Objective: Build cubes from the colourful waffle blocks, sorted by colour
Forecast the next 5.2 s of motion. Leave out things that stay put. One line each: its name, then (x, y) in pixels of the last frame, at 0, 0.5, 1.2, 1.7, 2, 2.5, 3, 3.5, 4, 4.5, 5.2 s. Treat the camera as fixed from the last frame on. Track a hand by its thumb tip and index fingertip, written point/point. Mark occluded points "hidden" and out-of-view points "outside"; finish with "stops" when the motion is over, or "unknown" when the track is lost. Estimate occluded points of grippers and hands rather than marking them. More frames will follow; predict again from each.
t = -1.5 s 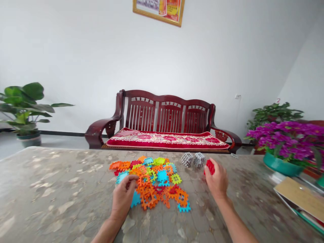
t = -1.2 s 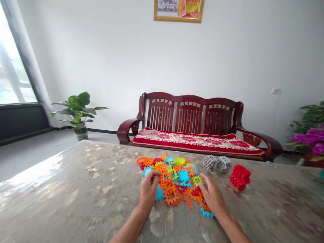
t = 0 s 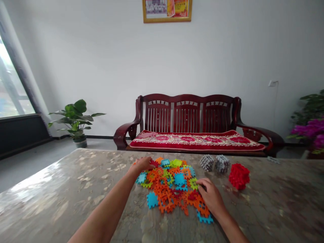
solid red square waffle tile: (154, 163) (154, 164) (184, 194) (188, 192) (229, 167) (241, 166) (238, 170) stops
red square frame tile: hidden hidden hidden hidden hidden hidden hidden (153, 170) (154, 169) (154, 168) (184, 178)
left hand: (155, 168)/(151, 165) (155, 167)/(152, 166) (186, 195)/(182, 195) (181, 193)/(179, 189) (138, 181)/(137, 174) (135, 178)/(135, 173) (135, 179)/(137, 174) (144, 183)/(145, 175) (151, 184)/(152, 179) stops
right hand: (200, 186)/(196, 184) (200, 186)/(196, 185) (184, 207)/(186, 186) (189, 197)/(188, 186) (225, 168)/(227, 163) (240, 168)/(245, 160) (229, 167)/(228, 159) (159, 183)/(157, 172) (159, 168)/(157, 170) (158, 168)/(154, 169) (190, 177)/(184, 175)

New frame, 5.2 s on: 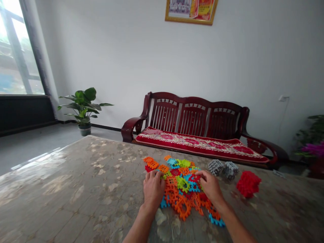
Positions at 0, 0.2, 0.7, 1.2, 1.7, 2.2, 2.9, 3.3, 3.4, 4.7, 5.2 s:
red square frame tile: (196, 178) (202, 184) (200, 182) (225, 167) (257, 174) (254, 173) (251, 177) stops
red lattice waffle tile: hidden hidden hidden hidden hidden hidden hidden (175, 172) (175, 172) (188, 170) (222, 192)
right hand: (200, 178)/(194, 175) (206, 185)/(201, 177) (202, 187)/(198, 177) (225, 172)/(228, 166) (257, 174)/(264, 171) (253, 174)/(260, 170) (239, 174)/(236, 169) (186, 182)/(183, 172) (182, 182)/(180, 174) (192, 169)/(189, 165) (226, 197)/(220, 188)

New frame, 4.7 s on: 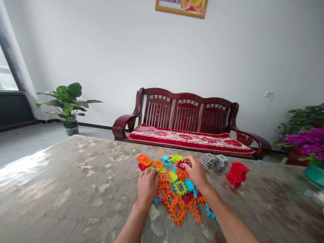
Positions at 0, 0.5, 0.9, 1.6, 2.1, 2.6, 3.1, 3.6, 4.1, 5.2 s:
red lattice waffle tile: (182, 165) (213, 184) (210, 181) (210, 179) (211, 179) (210, 178) (210, 179) (210, 179) (210, 178) (241, 166)
right hand: (185, 164)/(183, 160) (217, 188)/(211, 180) (209, 183)/(208, 174) (209, 182)/(209, 172) (211, 183)/(208, 173) (208, 181)/(208, 173) (209, 183)/(210, 174) (209, 183)/(210, 174) (209, 181)/(211, 173) (240, 165)/(251, 161)

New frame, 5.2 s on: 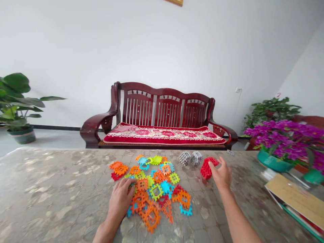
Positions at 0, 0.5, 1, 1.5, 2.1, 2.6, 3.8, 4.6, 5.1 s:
red square frame tile: (116, 176) (116, 176) (116, 176) (116, 176) (117, 177) (115, 179) (170, 185) (195, 182) (194, 183)
red triangular waffle tile: (163, 200) (163, 200) (163, 200) (163, 200) (163, 200) (166, 196) (174, 186) (203, 180) (202, 182)
pile of colourful waffle tiles: (152, 188) (153, 186) (150, 184) (151, 179) (147, 180) stops
left hand: (134, 185)/(137, 183) (142, 200)/(140, 181) (146, 213)/(149, 194) (149, 186)/(151, 178) (118, 178)/(116, 173) (119, 179)/(116, 177) (166, 192)/(173, 183) (117, 185)/(121, 179) (113, 184)/(117, 178)
right hand: (211, 161)/(220, 156) (178, 214)/(180, 185) (174, 198)/(170, 192) (163, 177)/(163, 171) (178, 180)/(175, 176) (171, 184)/(171, 180) (176, 178)/(173, 178) (199, 179)/(200, 176) (199, 181)/(198, 177)

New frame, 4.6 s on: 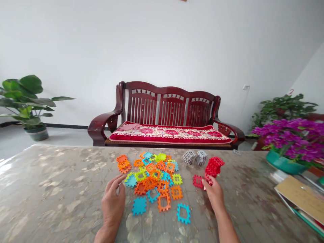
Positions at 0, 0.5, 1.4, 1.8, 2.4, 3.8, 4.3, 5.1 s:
red square frame tile: (199, 182) (198, 182) (198, 182) (198, 182) (198, 182) (196, 185) (198, 193) (204, 183)
red triangular waffle tile: hidden hidden (159, 187) (162, 190) (165, 182) (181, 186) stops
right hand: (203, 178)/(204, 176) (204, 181)/(202, 176) (165, 194)/(156, 186) (165, 191)/(161, 190) (168, 187)/(166, 186) (198, 185)/(192, 178) (198, 200)/(193, 184) (202, 185)/(202, 177)

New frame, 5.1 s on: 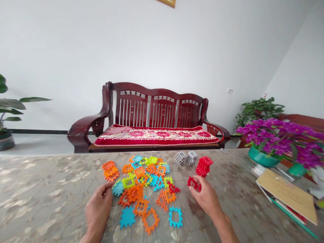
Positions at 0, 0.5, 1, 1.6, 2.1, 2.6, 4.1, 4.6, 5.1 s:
red square frame tile: (194, 184) (208, 157) (207, 157) (207, 158) stops
red triangular waffle tile: (198, 184) (198, 184) (198, 184) (198, 184) (198, 184) (198, 184) (197, 187) (197, 184) (210, 188)
red triangular waffle tile: (173, 188) (173, 188) (173, 188) (173, 188) (174, 188) (174, 190) (192, 183) (193, 184) (208, 184)
right hand: (193, 186)/(193, 177) (208, 156)/(212, 149) (207, 156)/(210, 150) (204, 157)/(204, 152) (176, 192)/(173, 184) (179, 194)/(172, 188) (195, 187)/(193, 181) (198, 189)/(194, 187) (211, 189)/(208, 186)

